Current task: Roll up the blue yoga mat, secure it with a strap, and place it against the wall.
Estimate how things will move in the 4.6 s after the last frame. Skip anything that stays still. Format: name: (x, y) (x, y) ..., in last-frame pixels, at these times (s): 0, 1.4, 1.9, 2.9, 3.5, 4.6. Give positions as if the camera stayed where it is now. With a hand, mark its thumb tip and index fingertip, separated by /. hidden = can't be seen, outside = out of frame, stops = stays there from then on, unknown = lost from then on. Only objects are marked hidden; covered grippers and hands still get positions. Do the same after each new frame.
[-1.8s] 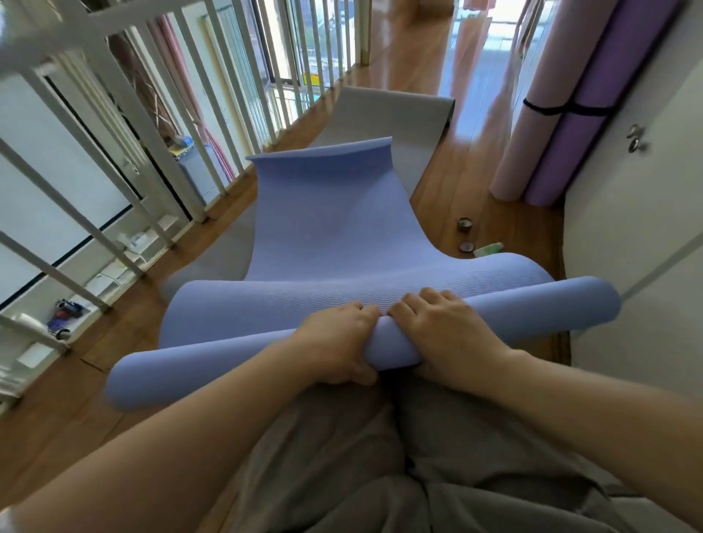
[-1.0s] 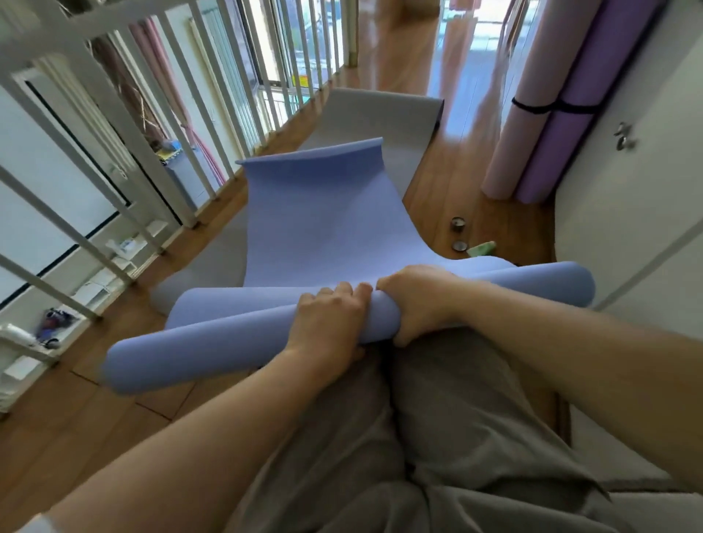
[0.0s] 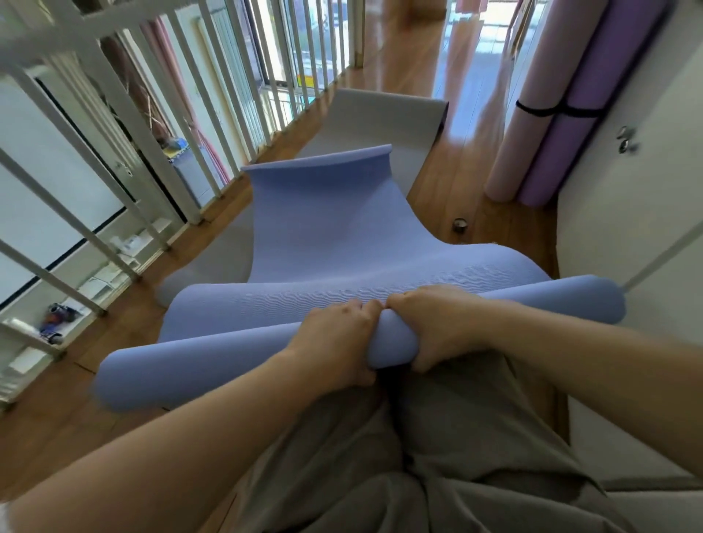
blue yoga mat: (357, 284) (362, 301) (369, 284) (388, 295) (372, 305) (385, 304)
left hand: (375, 364)/(380, 306) (374, 372)/(382, 324) (388, 370)/(382, 310) (370, 336)/(370, 275) (382, 388)/(388, 322) (382, 347)/(379, 286)
right hand: (405, 364)/(390, 316) (407, 393)/(397, 343) (405, 369)/(394, 314) (391, 318)/(385, 273) (408, 407)/(390, 342) (394, 346)/(382, 290)

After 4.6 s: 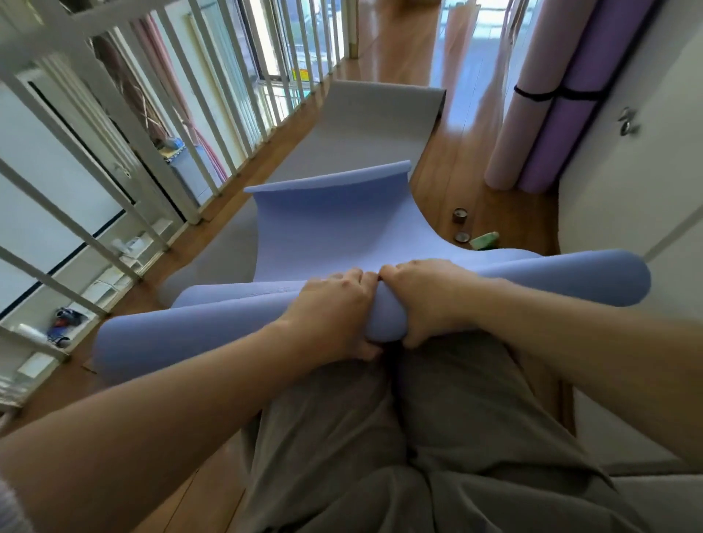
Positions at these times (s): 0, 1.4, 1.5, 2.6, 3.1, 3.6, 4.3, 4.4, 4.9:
blue yoga mat: (382, 299) (381, 313) (375, 320) (369, 280) (391, 334) (385, 312) (384, 295) (386, 294) (400, 352)
left hand: (381, 342)/(376, 280) (381, 363)/(388, 310) (384, 360)/(396, 307) (368, 315)/(365, 271) (390, 383)/(383, 320) (395, 354)/(376, 290) (373, 327)/(375, 255) (373, 323)/(374, 250) (388, 399)/(390, 302)
right hand: (393, 340)/(379, 284) (397, 372)/(376, 296) (389, 367)/(370, 298) (383, 309)/(369, 255) (408, 387)/(385, 314) (397, 358)/(382, 287) (391, 326)/(380, 270) (391, 327)/(379, 272) (408, 394)/(384, 312)

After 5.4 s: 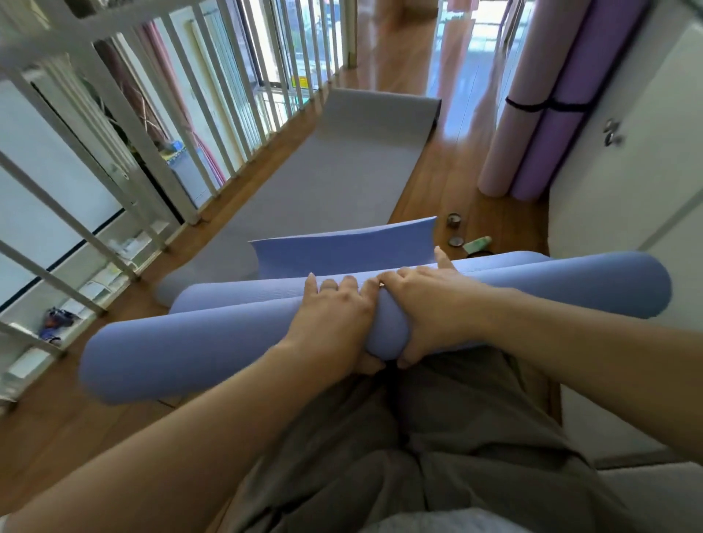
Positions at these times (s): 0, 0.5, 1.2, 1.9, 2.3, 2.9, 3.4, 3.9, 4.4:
blue yoga mat: (388, 316) (381, 297) (382, 333) (382, 309) (384, 299) (384, 333) (380, 320) (379, 302) (384, 298)
left hand: (383, 358)/(376, 272) (375, 333)/(372, 255) (387, 367)/(380, 316) (390, 353)/(377, 273) (372, 336)/(372, 251) (383, 366)/(377, 303) (388, 358)/(373, 282) (391, 334)/(370, 266) (374, 325)/(372, 243)
right hand: (387, 359)/(369, 284) (385, 337)/(371, 269) (398, 377)/(371, 327) (380, 341)/(369, 297) (387, 335)/(372, 268) (393, 369)/(372, 302) (391, 362)/(367, 282) (384, 341)/(368, 258) (387, 333)/(372, 273)

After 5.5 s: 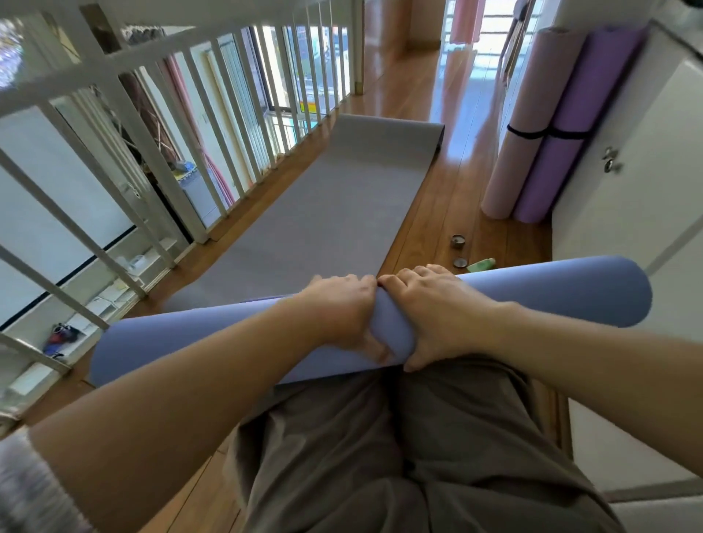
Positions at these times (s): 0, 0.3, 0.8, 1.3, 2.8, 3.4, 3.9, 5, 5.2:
blue yoga mat: (389, 324) (386, 316) (392, 332) (382, 320) (378, 302) (375, 292) (381, 302) (381, 293) (380, 292)
left hand: (394, 353)/(379, 283) (387, 346)/(377, 267) (392, 372)/(382, 311) (394, 356)/(376, 277) (390, 341)/(374, 274) (378, 328)/(365, 255) (378, 355)/(367, 286) (382, 333)/(368, 252) (385, 329)/(368, 252)
right hand: (393, 364)/(374, 282) (392, 352)/(379, 272) (404, 381)/(382, 308) (393, 363)/(374, 282) (397, 358)/(377, 272) (379, 333)/(369, 254) (398, 355)/(377, 295) (386, 334)/(372, 252) (384, 333)/(373, 260)

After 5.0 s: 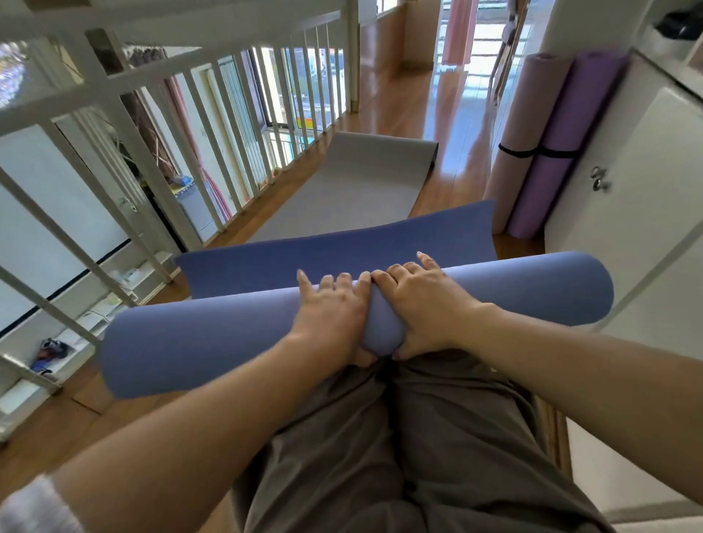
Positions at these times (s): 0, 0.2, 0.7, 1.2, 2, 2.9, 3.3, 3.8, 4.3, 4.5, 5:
blue yoga mat: (379, 311) (378, 310) (381, 318) (382, 309) (384, 326) (361, 305) (366, 298) (366, 300) (364, 122) (360, 114) (408, 219)
left hand: (380, 352)/(366, 271) (383, 348)/(366, 271) (382, 363)/(377, 276) (381, 358)/(378, 265) (386, 369)/(374, 275) (372, 319)/(342, 284) (371, 305)/(348, 272) (371, 329)/(360, 245) (363, 118)/(341, 167) (329, 124)/(357, 151) (376, 200)/(377, 239)
right hand: (384, 353)/(370, 270) (382, 352)/(371, 279) (398, 365)/(376, 300) (395, 353)/(377, 283) (401, 364)/(370, 290) (385, 261)/(383, 266) (376, 320)/(373, 246) (368, 333)/(359, 257) (393, 194)/(433, 142) (393, 178)/(424, 142) (458, 193)/(439, 221)

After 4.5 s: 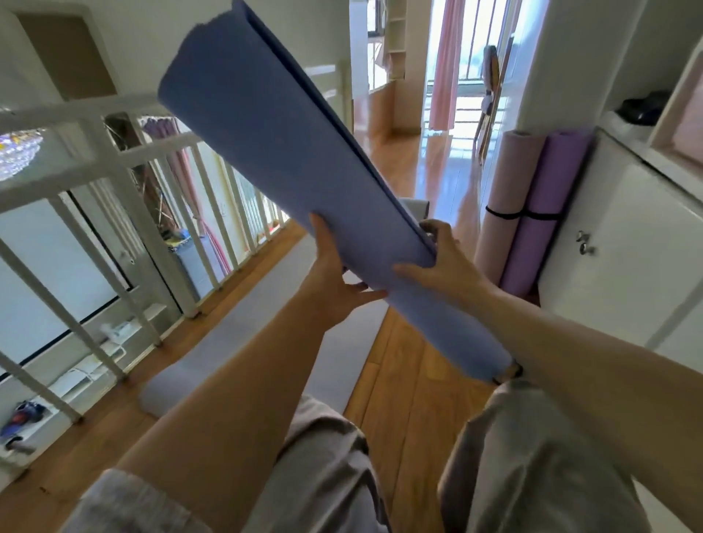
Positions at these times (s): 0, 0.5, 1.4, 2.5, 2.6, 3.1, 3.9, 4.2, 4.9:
blue yoga mat: (351, 203) (401, 293) (424, 314) (421, 320) (424, 319) (427, 317) (421, 349) (409, 284) (404, 241)
left hand: (322, 215)/(349, 233) (368, 280)/(371, 310) (389, 303)/(395, 282) (402, 234)/(406, 267) (407, 227)/(417, 254) (426, 236)/(428, 251) (408, 308)/(421, 317) (401, 258)/(401, 265) (379, 231)/(389, 204)
right hand: (384, 264)/(413, 225) (449, 269)/(432, 293) (464, 261)/(451, 266) (437, 231)/(427, 269) (442, 230)/(433, 270) (432, 237)/(431, 267) (424, 286)/(414, 285) (477, 206)/(455, 246) (440, 226)/(426, 224)

